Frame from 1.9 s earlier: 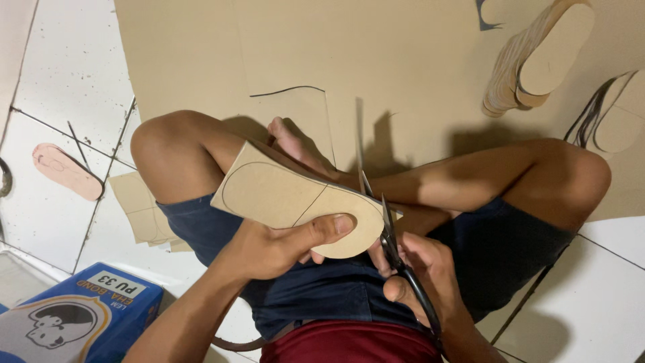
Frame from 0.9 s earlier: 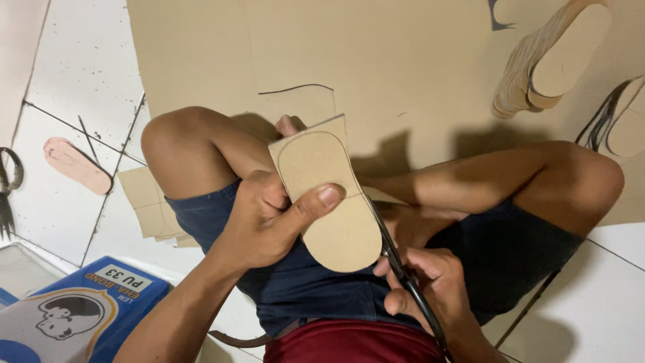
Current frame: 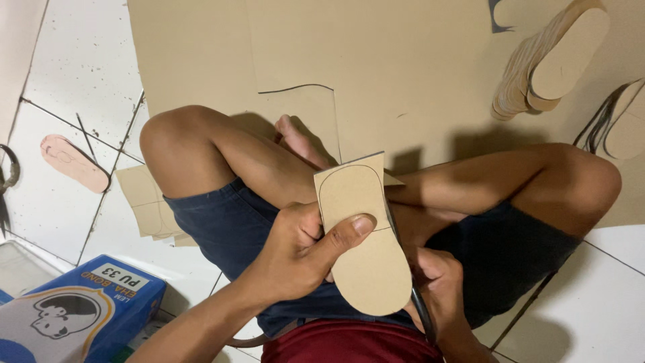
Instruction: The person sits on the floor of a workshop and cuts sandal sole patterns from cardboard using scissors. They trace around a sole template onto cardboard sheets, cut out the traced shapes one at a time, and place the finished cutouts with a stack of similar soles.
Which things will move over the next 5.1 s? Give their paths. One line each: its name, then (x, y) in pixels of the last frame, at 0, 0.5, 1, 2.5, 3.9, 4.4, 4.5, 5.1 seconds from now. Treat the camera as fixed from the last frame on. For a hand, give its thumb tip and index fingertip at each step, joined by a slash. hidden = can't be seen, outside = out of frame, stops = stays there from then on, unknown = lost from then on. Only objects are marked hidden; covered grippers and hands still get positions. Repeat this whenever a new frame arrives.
black-handled scissors: (416, 294) (406, 253) (410, 271) (404, 242) (403, 250) (401, 259) (400, 259) (447, 237)
tan sole cutout with grey back: (363, 237) (378, 263) (378, 279) (324, 220) (317, 209) (317, 194) (317, 191) (381, 209)
cardboard piece with one traced sole: (391, 182) (378, 178) (373, 182) (380, 169) stops
left hand: (364, 225)/(376, 237) (370, 227)/(383, 223) (371, 235)/(389, 232) (357, 207)/(373, 201) (358, 220)/(358, 210) (354, 217)/(351, 206) (351, 216)/(349, 211) (364, 189)/(374, 149)
right hand: (381, 281)/(384, 259) (393, 268)/(392, 253) (393, 269)/(389, 258) (391, 265)/(378, 238) (403, 288)/(386, 255) (397, 293)/(375, 254) (391, 294)/(379, 261) (413, 255)/(404, 245)

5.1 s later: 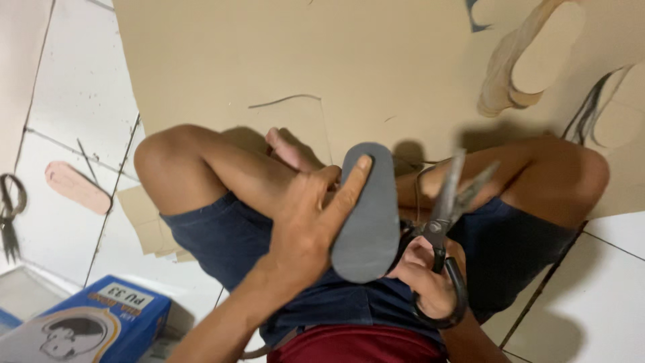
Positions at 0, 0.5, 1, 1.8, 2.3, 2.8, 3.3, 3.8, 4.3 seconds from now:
black-handled scissors: (437, 237) (433, 219) (437, 216) (508, 227) (475, 249) (444, 223) (440, 222) (441, 221) (440, 229)
tan sole cutout with grey back: (366, 214) (381, 197) (383, 178) (476, 189) (482, 230) (417, 133) (351, 168) (349, 184) (348, 168)
left hand: (349, 195)/(354, 156) (370, 213)/(381, 195) (375, 193)/(382, 183) (467, 199)/(482, 181) (477, 223)/(492, 178) (399, 153)/(402, 145) (392, 182)/(386, 163) (398, 191)/(290, 138) (393, 186)/(379, 162)
right hand: (405, 257)/(396, 248) (399, 234)/(401, 229) (414, 228)/(402, 219) (487, 230)/(468, 227) (449, 234)/(432, 254) (427, 235)/(418, 225) (403, 242)/(439, 196) (402, 244)/(440, 204) (405, 256)/(432, 230)

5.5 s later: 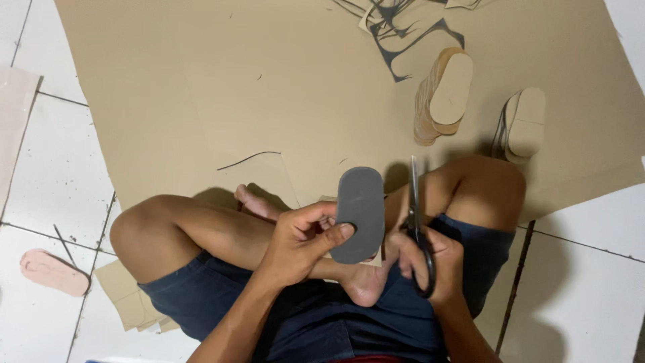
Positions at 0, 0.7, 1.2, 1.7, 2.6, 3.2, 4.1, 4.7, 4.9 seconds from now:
black-handled scissors: (415, 228) outside (490, 197) (403, 218) (375, 266) (370, 269) (368, 275) (373, 258) (361, 259)
tan sole cutout with grey back: (359, 215) (606, 136) (533, 123) stops
cardboard piece with one traced sole: (329, 202) (336, 230) (333, 150) (307, 221) (316, 278) (314, 292) (286, 303) (278, 238) (268, 246)
left hand: (348, 231)/(357, 214) (335, 196)/(327, 168) (293, 159)/(293, 153) (300, 197)/(309, 190) (322, 228)/(335, 229) (324, 239)/(332, 252) (328, 257)/(327, 265) (345, 260)/(340, 223) (316, 239)/(309, 213)
right hand: (396, 236)/(397, 233) (601, 176)/(590, 178) (466, 209)/(463, 199) (378, 243)/(371, 241) (351, 266)/(347, 241) (350, 282)/(351, 262) (353, 297)/(350, 268) (357, 287)/(356, 264) (352, 284)/(343, 261)

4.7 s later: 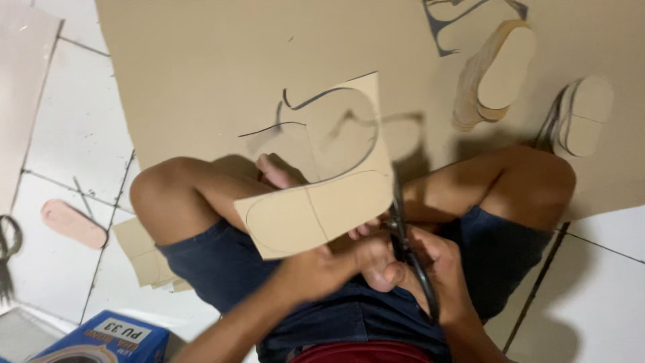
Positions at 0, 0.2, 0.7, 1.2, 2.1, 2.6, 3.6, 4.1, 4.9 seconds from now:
black-handled scissors: (402, 242) (391, 242) (394, 250) (398, 250) (390, 254) (393, 257) (407, 292) (416, 295) (397, 270)
cardboard piece with one traced sole: (316, 213) (303, 221) (304, 221) (307, 219) (304, 195) (319, 178) (346, 226) (359, 250) (352, 276)
left hand: (378, 242)/(373, 203) (348, 217)/(340, 189) (345, 214)/(350, 199) (352, 217)/(356, 210) (346, 221)/(348, 221) (327, 194)/(337, 201) (342, 216)/(355, 215) (345, 227)/(362, 207) (350, 243)/(364, 250)
right hand: (385, 270)/(382, 246) (382, 267)/(369, 242) (394, 282)/(374, 265) (396, 282)/(375, 245) (394, 293)/(381, 262) (379, 290)/(374, 265) (374, 283)/(377, 268) (386, 279)/(389, 277) (385, 284)/(377, 269)

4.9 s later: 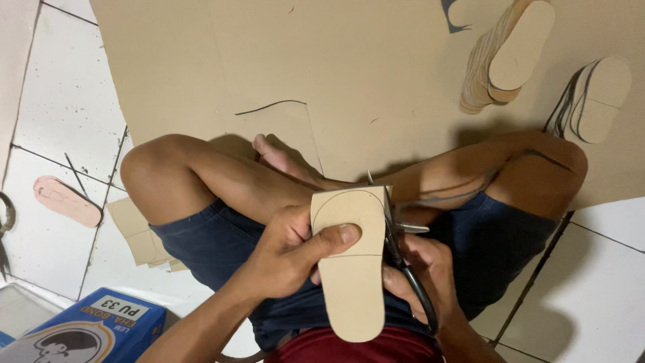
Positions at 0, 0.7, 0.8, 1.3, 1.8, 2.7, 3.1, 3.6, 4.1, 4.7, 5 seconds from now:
black-handled scissors: (397, 257) (392, 250) (390, 251) (388, 237) (389, 246) (387, 247) (386, 250) (392, 257) (398, 208) (428, 207) (412, 209)
cardboard piece with one traced sole: (351, 263) (334, 268) (323, 263) (305, 217) (300, 216) (301, 215) (304, 210) (301, 203) (385, 215) (370, 179) (390, 194)
thin grey and tan cardboard offcut: hidden hidden hidden hidden (338, 131) (354, 156) stops
left hand: (350, 229)/(364, 237) (343, 239)/(364, 235) (337, 231)/(356, 226) (335, 202)/(337, 176) (339, 206)/(350, 194) (339, 220)/(345, 205) (340, 230)/(344, 210) (329, 229)/(333, 224) (375, 220)/(374, 179) (367, 192)/(372, 174) (382, 191)/(386, 167)
right hand: (384, 271)/(376, 256) (375, 272)/(381, 260) (373, 269)/(384, 266) (373, 259)/(367, 234) (380, 273)/(378, 257) (383, 279)/(381, 264) (380, 280)/(379, 265) (375, 288)/(381, 270) (411, 224)/(367, 227) (399, 222)/(398, 222) (402, 213)/(383, 232)

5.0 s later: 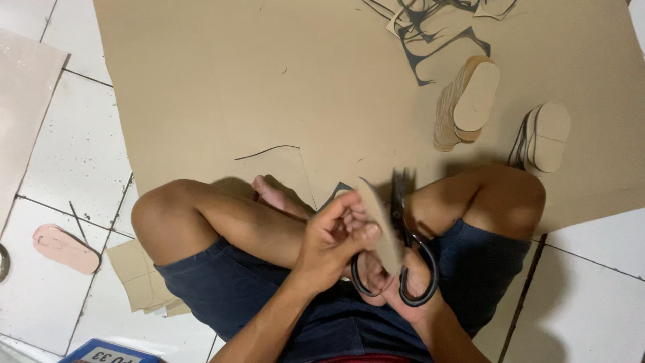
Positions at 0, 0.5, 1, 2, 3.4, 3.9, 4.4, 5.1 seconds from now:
black-handled scissors: (400, 238) (552, 254) (584, 204) (464, 205) (339, 224) (383, 206) (349, 240) (362, 257)
cardboard piece with one traced sole: (380, 226) (484, 200) (550, 138) stops
thin grey and tan cardboard offcut: (341, 192) (341, 192) (356, 204) hidden hidden hidden hidden hidden
cardboard sheet with two traced soles: (136, 275) (136, 275) (136, 275) (136, 275) (117, 170) (299, 145) (267, 145) (299, 171)
left hand: (372, 222)/(373, 201) (393, 227)/(402, 209) (362, 244)/(363, 219) (345, 150)/(343, 122) (169, 198)/(169, 185) (296, 161)/(305, 164) (287, 190)/(302, 188) (307, 218)/(321, 225)
right hand: (392, 242)/(376, 261) (504, 240)/(494, 241) (563, 195)/(551, 202) (445, 210)/(448, 198) (240, 234)/(230, 225) (329, 201)/(323, 196) (344, 257)/(332, 230) (348, 285)/(348, 259)

